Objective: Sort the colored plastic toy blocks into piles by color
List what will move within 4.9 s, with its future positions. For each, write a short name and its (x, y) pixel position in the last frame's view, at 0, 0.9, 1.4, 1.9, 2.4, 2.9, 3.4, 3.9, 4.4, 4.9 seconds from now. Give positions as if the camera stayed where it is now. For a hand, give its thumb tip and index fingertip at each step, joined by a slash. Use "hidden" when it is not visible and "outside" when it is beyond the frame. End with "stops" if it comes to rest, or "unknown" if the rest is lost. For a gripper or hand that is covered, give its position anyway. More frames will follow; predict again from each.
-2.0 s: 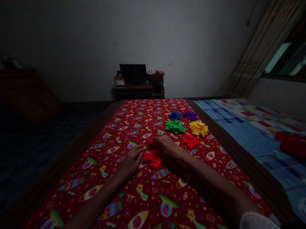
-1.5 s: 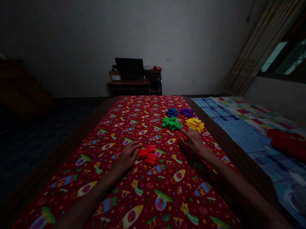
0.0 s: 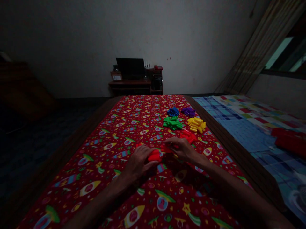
red plastic block: (154, 156) (155, 156) (197, 142) hidden hidden hidden hidden hidden hidden hidden
red plastic block: (139, 146) (139, 146) (139, 149) (154, 151) (193, 135) hidden hidden hidden hidden hidden
red plastic block: (154, 159) (154, 159) (154, 159) (154, 159) (156, 161) (157, 157) (170, 146) (183, 135) hidden hidden
left hand: (157, 160)/(157, 152) (157, 159)/(159, 149) (141, 151)/(142, 146) (154, 154)/(151, 142) (154, 166)/(159, 155) (156, 161)/(156, 148) (149, 152)/(152, 150) (148, 153)/(152, 152) (109, 139)/(112, 135) unknown
right hand: (167, 147)/(162, 146) (159, 156)/(156, 154) (200, 139)/(196, 138) (175, 151)/(170, 144) (193, 137)/(188, 134) (181, 147)/(175, 142) (174, 134)/(172, 136) (185, 132)/(179, 131) (219, 110)/(212, 117) (213, 117)/(209, 122)

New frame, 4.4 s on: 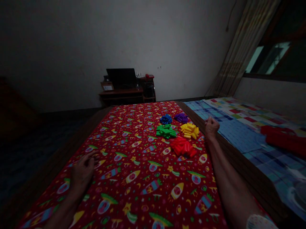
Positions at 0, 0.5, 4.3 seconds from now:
pile of colored plastic blocks: (178, 133) (178, 133) (163, 138)
right hand: (209, 114)/(204, 121) (205, 121)/(202, 127) (151, 121)/(145, 127)

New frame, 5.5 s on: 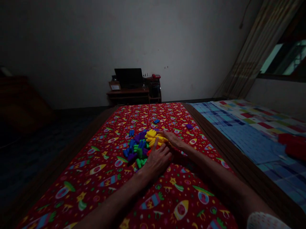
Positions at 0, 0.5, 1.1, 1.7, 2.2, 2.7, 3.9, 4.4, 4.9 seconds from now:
pile of colored plastic blocks: (146, 146) (152, 148) (149, 147) (134, 142) (137, 146) (124, 165) (133, 155) (127, 157) (128, 156)
left hand: (171, 158)/(172, 156) (143, 145)/(145, 138) (156, 185)/(164, 172) (130, 142)/(129, 135) (121, 130)/(121, 126) unknown
right hand: (163, 131)/(157, 137) (179, 131)/(178, 135) (178, 161)/(176, 149) (140, 124)/(137, 122) (145, 123)/(144, 128) (127, 136)/(128, 144) (157, 173)/(150, 147) (125, 180)/(123, 154) (145, 130)/(145, 128)

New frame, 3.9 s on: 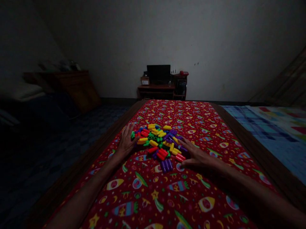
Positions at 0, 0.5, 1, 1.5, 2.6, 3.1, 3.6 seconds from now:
pile of colored plastic blocks: (159, 142) (154, 142) (153, 142) (153, 143) (158, 144) (156, 141) (148, 135)
left hand: (139, 135)/(135, 124) (146, 128)/(147, 124) (146, 120)/(149, 120) (135, 138)/(137, 130) (127, 144)/(129, 137) (193, 168)/(198, 160) (169, 147)/(172, 141)
right hand: (181, 163)/(177, 138) (153, 160)/(154, 138) (173, 122)/(172, 121) (191, 126)/(187, 130) (210, 134)/(207, 131) stops

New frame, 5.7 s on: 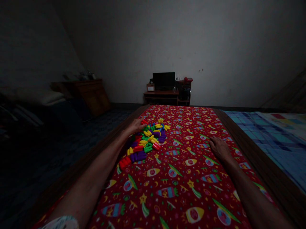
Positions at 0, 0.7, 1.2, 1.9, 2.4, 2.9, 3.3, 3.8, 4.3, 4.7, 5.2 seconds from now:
pile of colored plastic blocks: (146, 141) (147, 141) (150, 140) (149, 143) (167, 151) (167, 152) (169, 156) (167, 153) (166, 152) (180, 153) (176, 154)
left hand: (148, 124)/(145, 125) (134, 128)/(136, 129) (136, 148)/(135, 138) (142, 124)/(147, 126) (168, 127)/(175, 128) (174, 116)/(176, 119) (189, 130)/(193, 130) (137, 136)/(139, 132) (135, 151)/(137, 142) (183, 158)/(179, 136) (166, 123)/(170, 124)
right hand: (210, 141)/(209, 139) (210, 141)/(208, 138) (210, 141)/(208, 139) (217, 141)/(216, 138) (217, 141)/(217, 138) (217, 140)/(217, 137) (217, 140)/(217, 137) (217, 140)/(216, 137) (217, 140)/(216, 138) (217, 141)/(216, 138) (194, 129)/(189, 131)

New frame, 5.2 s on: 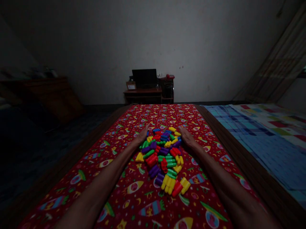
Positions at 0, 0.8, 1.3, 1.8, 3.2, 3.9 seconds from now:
pile of colored plastic blocks: (163, 156) (167, 162) (162, 148) (163, 151) (160, 157) (160, 157)
left hand: (148, 125)/(153, 126) (162, 141)/(166, 134) (173, 181)/(181, 177) (152, 159)/(148, 142) (140, 139)/(143, 139) (140, 139)/(144, 140)
right hand: (178, 128)/(174, 130) (177, 139)/(170, 134) (174, 166)/(169, 151) (176, 149)/(175, 140) (199, 123)/(197, 124) (197, 122)/(196, 120)

